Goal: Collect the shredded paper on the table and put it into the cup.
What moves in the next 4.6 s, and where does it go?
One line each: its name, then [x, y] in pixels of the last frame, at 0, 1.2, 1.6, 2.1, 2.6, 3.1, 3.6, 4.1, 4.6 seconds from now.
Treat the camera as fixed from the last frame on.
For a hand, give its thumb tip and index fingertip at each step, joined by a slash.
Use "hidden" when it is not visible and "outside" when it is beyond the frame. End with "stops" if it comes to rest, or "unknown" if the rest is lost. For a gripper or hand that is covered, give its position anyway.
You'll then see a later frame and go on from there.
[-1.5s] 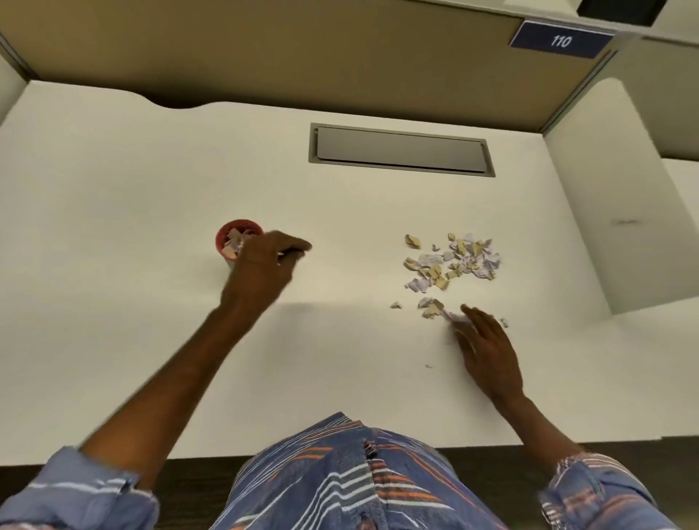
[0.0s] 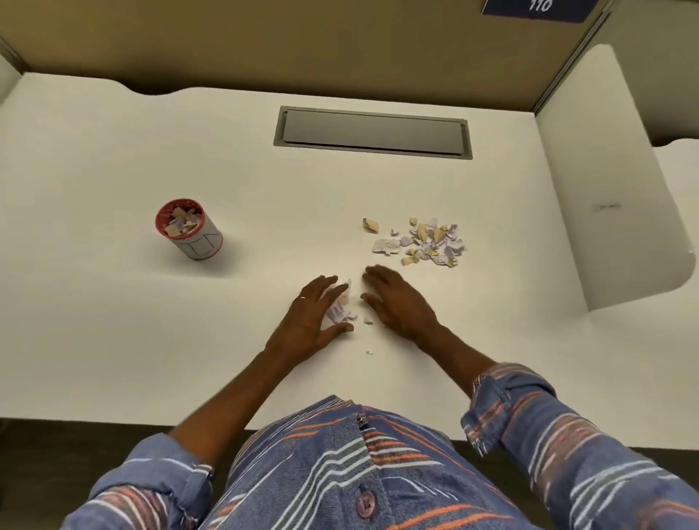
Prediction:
bunch of white paper scraps: [342, 308] [358, 321] [352, 322] [345, 323] hidden hidden hidden [237, 269] hidden
bunch of tan and white paper scraps: hidden [399, 326] [403, 331] [409, 337] [404, 336] [400, 335] [396, 334] [383, 303] [347, 296]
left hand: [350, 324]/[344, 283] [368, 330]/[366, 305] [356, 324]/[366, 315] [355, 338]/[340, 297] [341, 335]/[350, 318] [340, 332]/[339, 319] [342, 315]/[327, 319] [213, 215]/[221, 243] [169, 168]/[171, 198]
right hand: [366, 294]/[369, 273] [412, 340]/[407, 315] [398, 340]/[388, 327] [404, 354]/[432, 313] [393, 354]/[388, 328] [425, 372]/[402, 347] [405, 342]/[395, 330] [377, 304]/[376, 296] [343, 299]/[347, 291]

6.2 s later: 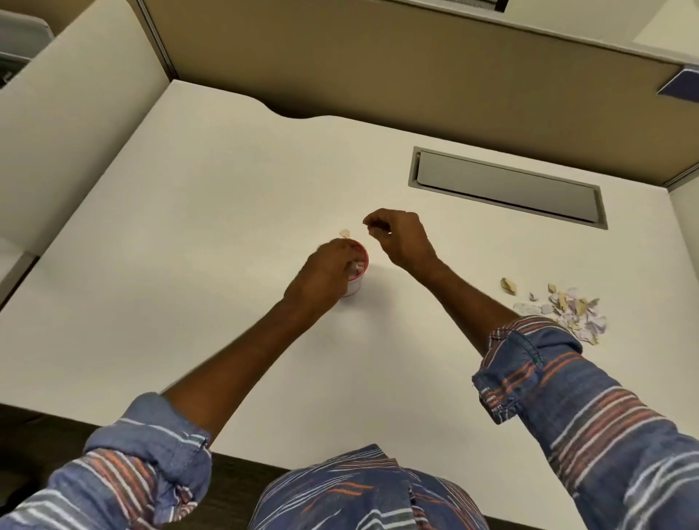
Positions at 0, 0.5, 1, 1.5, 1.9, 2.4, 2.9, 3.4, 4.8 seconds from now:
bunch of white paper scraps: [528, 309] [528, 309] [528, 309] [496, 314] [482, 350] [506, 348] [488, 353] [470, 358] hidden
bunch of crumpled white and tan paper scraps: [579, 317] [579, 317] [579, 317] [579, 317] [579, 317] [566, 331] [559, 379] [550, 383] [529, 405]
left hand: [353, 262]/[357, 252] [351, 272]/[345, 266] [351, 256]/[354, 261] [338, 262]/[338, 256] [368, 247]/[368, 244] [519, 358]/[517, 325] [501, 367]/[503, 346] [491, 369]/[484, 361] [480, 372]/[488, 369]
right hand: [376, 231]/[368, 223] [366, 252]/[341, 231] [472, 333]/[462, 321] [511, 332]/[516, 310] [555, 354]/[558, 333] [579, 354]/[586, 336] [572, 332]/[579, 309] [537, 389]/[547, 357] [544, 410]/[528, 395]

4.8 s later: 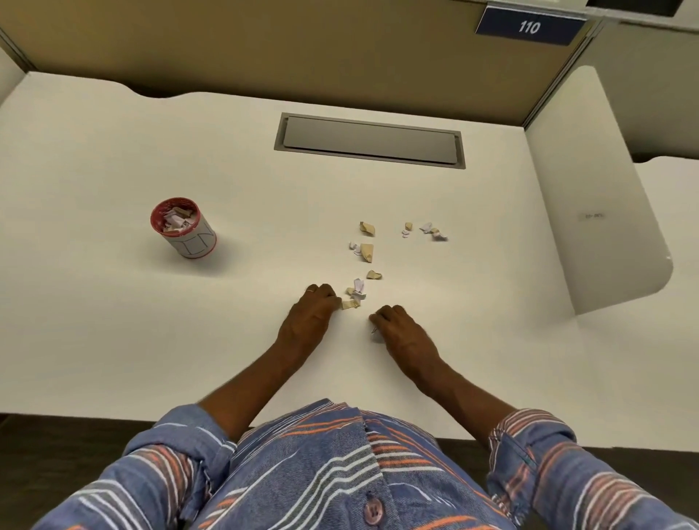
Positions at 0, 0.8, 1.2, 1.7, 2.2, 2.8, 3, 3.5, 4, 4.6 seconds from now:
bunch of crumpled white and tan paper scraps: [377, 330] [382, 311] [384, 301] [233, 231] [160, 204] hidden hidden hidden hidden hidden
bunch of small tan and white paper scraps: [355, 294] [355, 294] [355, 294] [355, 294] [355, 294] [355, 294] [355, 294] [349, 293] [341, 310] [343, 307]
left hand: [328, 306]/[338, 304] [182, 210]/[187, 204] [172, 219]/[189, 214] [171, 224]/[186, 217] [143, 211]/[151, 185] [179, 218]/[186, 212] [183, 225]/[192, 221] [180, 221]/[186, 223] [218, 218]/[223, 212] [341, 314]/[347, 308]
right hand: [388, 331]/[378, 322] [376, 327]/[374, 318] [373, 309]/[374, 302] [236, 231]/[233, 232] [166, 206]/[166, 196] [225, 203]/[233, 201] [298, 240]/[302, 238] [322, 301]/[347, 279] [364, 318]/[363, 311] [344, 330]/[351, 307]

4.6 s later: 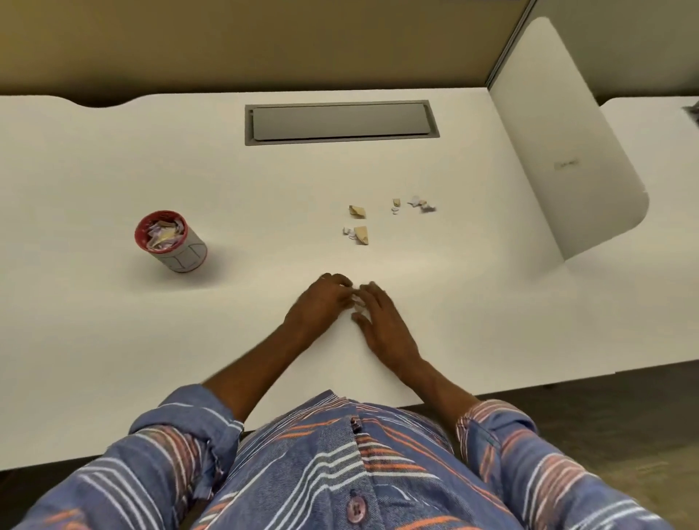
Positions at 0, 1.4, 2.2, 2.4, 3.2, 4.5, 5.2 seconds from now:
bunch of small tan and white paper scraps: [352, 293] hidden hidden [318, 281] [160, 228] hidden hidden
tan paper scrap with white bits: [358, 235] [407, 275] [404, 279] [403, 280] [343, 270] hidden hidden
left hand: [351, 300]/[355, 293] [387, 307]/[390, 287] [368, 299]/[370, 295] [317, 280]/[313, 274] [168, 223]/[172, 219] [166, 236]/[179, 230] [168, 232]/[176, 224]
right hand: [357, 314]/[358, 291] [414, 293]/[421, 258] [402, 290]/[397, 284] [406, 284]/[402, 279] [336, 268]/[339, 262] [226, 262]/[220, 251] [392, 323]/[372, 295]

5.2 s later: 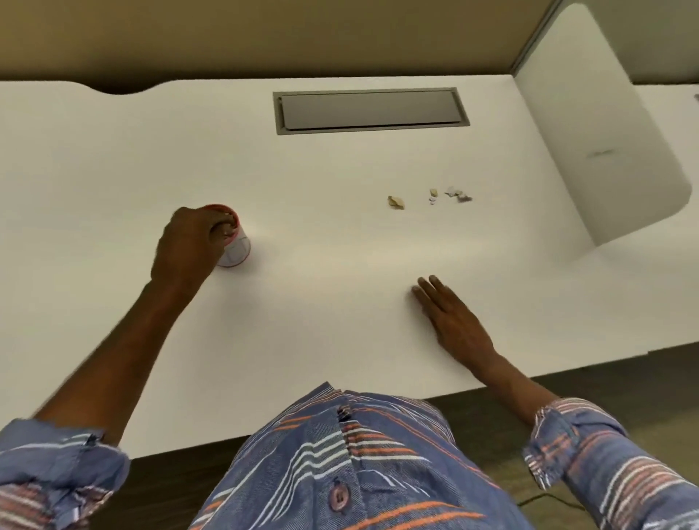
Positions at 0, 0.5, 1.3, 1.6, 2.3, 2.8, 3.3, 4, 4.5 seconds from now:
tan paper scrap: [395, 202] [395, 202] hidden hidden hidden hidden [318, 242] [216, 226] hidden
small cluster of white and tan paper scraps: [458, 195] [458, 195] hidden hidden hidden [462, 258] [474, 272] [339, 254] [217, 208]
left hand: [225, 226]/[230, 217] [231, 196]/[235, 189] [411, 214]/[411, 193] [425, 211]/[419, 181] [437, 222]/[434, 219] [408, 234]/[411, 231] [321, 239]/[324, 234] [214, 225]/[216, 207] [183, 224]/[190, 197]
right hand: [441, 312]/[421, 285] [432, 310]/[413, 299] [464, 205]/[451, 185] [465, 226]/[455, 209] [474, 272]/[462, 272] [470, 266]/[467, 261] [471, 264]/[473, 261] [335, 245]/[334, 245] [221, 197]/[210, 195]

